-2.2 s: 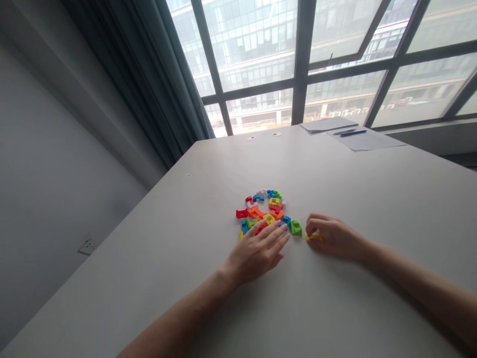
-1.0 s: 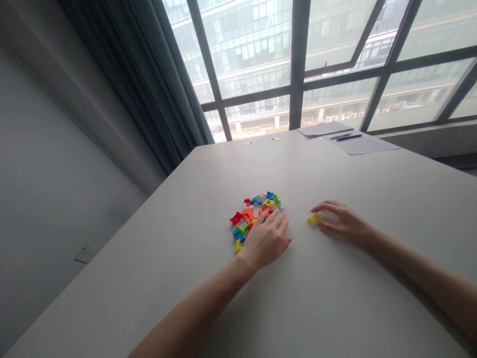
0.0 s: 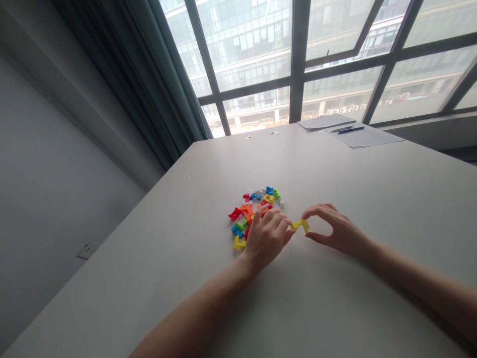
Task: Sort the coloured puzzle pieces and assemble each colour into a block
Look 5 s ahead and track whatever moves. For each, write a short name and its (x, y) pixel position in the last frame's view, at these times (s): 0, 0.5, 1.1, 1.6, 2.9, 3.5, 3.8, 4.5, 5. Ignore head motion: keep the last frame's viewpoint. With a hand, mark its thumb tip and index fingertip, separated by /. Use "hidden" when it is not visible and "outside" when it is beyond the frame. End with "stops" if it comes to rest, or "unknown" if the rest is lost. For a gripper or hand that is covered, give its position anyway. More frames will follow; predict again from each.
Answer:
yellow puzzle piece: (300, 226) (318, 199) (316, 200) stops
yellow puzzle piece: (260, 221) (260, 221) (254, 221) (254, 221) (295, 221) (316, 213) (317, 211) (318, 210) (321, 210)
left hand: (294, 230)/(290, 226) (257, 204)/(259, 205) (262, 226)/(254, 215) (262, 226)/(256, 215) (302, 232)/(294, 210) (249, 231)/(248, 227) (244, 243)/(245, 233) (236, 255)/(236, 237) (236, 248)/(237, 236)
right hand: (306, 230)/(304, 221) (324, 201)/(326, 196) (322, 205)/(322, 197) (322, 204)/(322, 197) (300, 222)/(309, 221) (319, 208)/(319, 209) (321, 208)/(319, 208) (320, 205)/(320, 206) (321, 203)/(321, 205)

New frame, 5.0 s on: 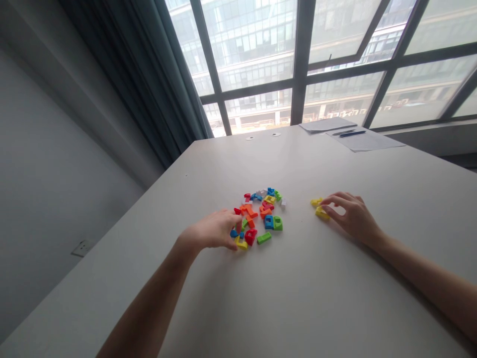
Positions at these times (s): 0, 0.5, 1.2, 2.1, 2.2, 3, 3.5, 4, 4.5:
yellow puzzle piece: (241, 244) (244, 239) (249, 229) (297, 230) (306, 213) (311, 213) stops
yellow puzzle piece with hole: (269, 200) (269, 200) (269, 200) (269, 200) (269, 200) (269, 200) (271, 198) (286, 196) (302, 226)
left hand: (236, 250)/(237, 237) (240, 247)/(237, 234) (244, 236)/(243, 226) (290, 243)/(288, 225) (286, 238)/(285, 220) (267, 209)/(265, 201) (273, 201)/(263, 197) (287, 202)/(281, 194) (305, 230)/(296, 223)
right hand: (323, 206)/(322, 207) (324, 206)/(323, 208) (324, 205)/(323, 207) (305, 231)/(304, 229) (313, 215)/(313, 215) (319, 210)/(317, 208) (322, 205)/(320, 205) (320, 207)/(317, 207) (310, 225)/(310, 226)

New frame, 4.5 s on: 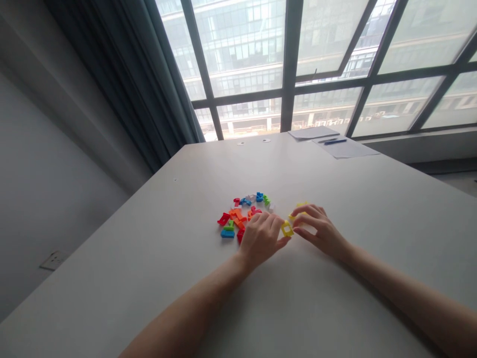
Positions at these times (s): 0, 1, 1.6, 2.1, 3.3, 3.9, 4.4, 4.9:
yellow puzzle piece: (307, 215) (307, 215) (307, 215) (307, 215) (307, 215) (312, 208) (311, 193) (305, 199)
yellow puzzle piece with hole: (287, 229) (307, 212) (317, 203) (314, 205) (310, 208) stops
right hand: (295, 228)/(295, 229) (303, 216)/(307, 217) (323, 201)/(324, 205) (318, 204)/(317, 201) (314, 205)/(310, 201) (313, 211)/(310, 205) (310, 195)/(310, 191) (310, 193)/(304, 195)

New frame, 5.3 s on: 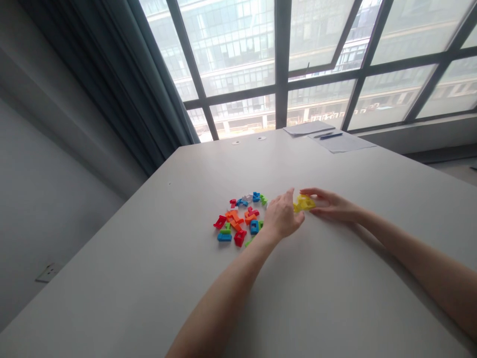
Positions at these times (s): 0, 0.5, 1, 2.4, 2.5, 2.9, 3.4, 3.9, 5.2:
yellow puzzle piece: (297, 207) (296, 206) (297, 207) (296, 200) (298, 201) (299, 201) (311, 187) (309, 192) (306, 200)
left hand: (301, 213)/(294, 190) (303, 219)/(298, 193) (302, 218)/(299, 194) (303, 206)/(298, 193) (305, 207)/(300, 195) (297, 203)/(297, 200) (305, 211)/(304, 204) (310, 222)/(312, 210) (308, 219)/(312, 210)
right hand: (311, 210)/(300, 193) (314, 211)/(303, 188) (315, 210)/(303, 191) (299, 203)/(303, 200) (299, 203)/(304, 200) (302, 201)/(305, 197) (314, 190)/(314, 186) (313, 194)/(315, 192) (313, 197)/(309, 196)

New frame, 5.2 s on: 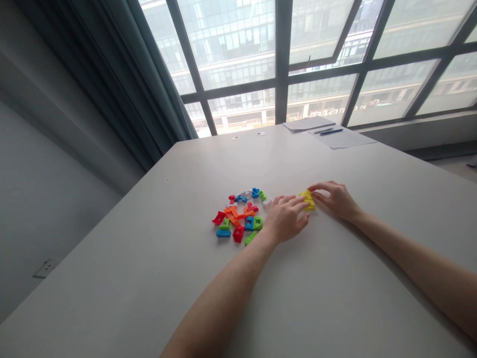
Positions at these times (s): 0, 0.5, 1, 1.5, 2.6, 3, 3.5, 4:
yellow puzzle piece: hidden hidden hidden (288, 212) (306, 212) stops
left hand: (308, 215)/(311, 206) (307, 215)/(311, 205) (302, 210)/(299, 198) (291, 216)/(288, 212) (303, 219)/(298, 208) (306, 218)/(298, 208) (305, 216)/(298, 208) (309, 218)/(298, 205)
right hand: (313, 192)/(308, 192) (312, 194)/(308, 192) (318, 187)/(314, 185) (319, 186)/(315, 184) (311, 195)/(304, 189) (309, 198)/(303, 193) (310, 198)/(303, 190) (313, 192)/(308, 185)

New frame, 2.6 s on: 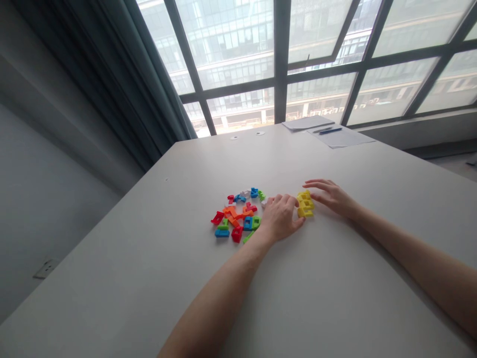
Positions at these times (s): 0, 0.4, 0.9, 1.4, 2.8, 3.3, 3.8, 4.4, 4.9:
yellow puzzle piece: (304, 196) (304, 196) (304, 196) (305, 196) (305, 196) (305, 196) (305, 196) (305, 196) (320, 196)
yellow puzzle piece: (303, 202) (303, 202) (303, 202) (303, 202) (303, 202) (303, 202) (303, 202) (303, 202) (318, 203)
yellow puzzle piece: (305, 212) (305, 210) (305, 210) (306, 210) (306, 210) (306, 210) (306, 210) (305, 210) (322, 210)
yellow puzzle piece with hole: (308, 204) (308, 204) (308, 204) (308, 203) (308, 203) (308, 203) (308, 203) (308, 204) (324, 203)
left hand: (302, 218)/(297, 208) (305, 217)/(297, 208) (304, 216)/(297, 208) (308, 218)/(297, 205) (209, 217)/(216, 213) (209, 220)/(213, 214) (209, 218)/(212, 211) (203, 215)/(205, 209) (203, 215)/(205, 209)
right hand: (310, 194)/(303, 188) (308, 198)/(302, 193) (309, 197)/(302, 190) (312, 192)/(307, 184) (327, 193)/(320, 187) (314, 198)/(311, 190) (309, 215)/(305, 185) (306, 216)/(292, 186) (323, 214)/(307, 188)

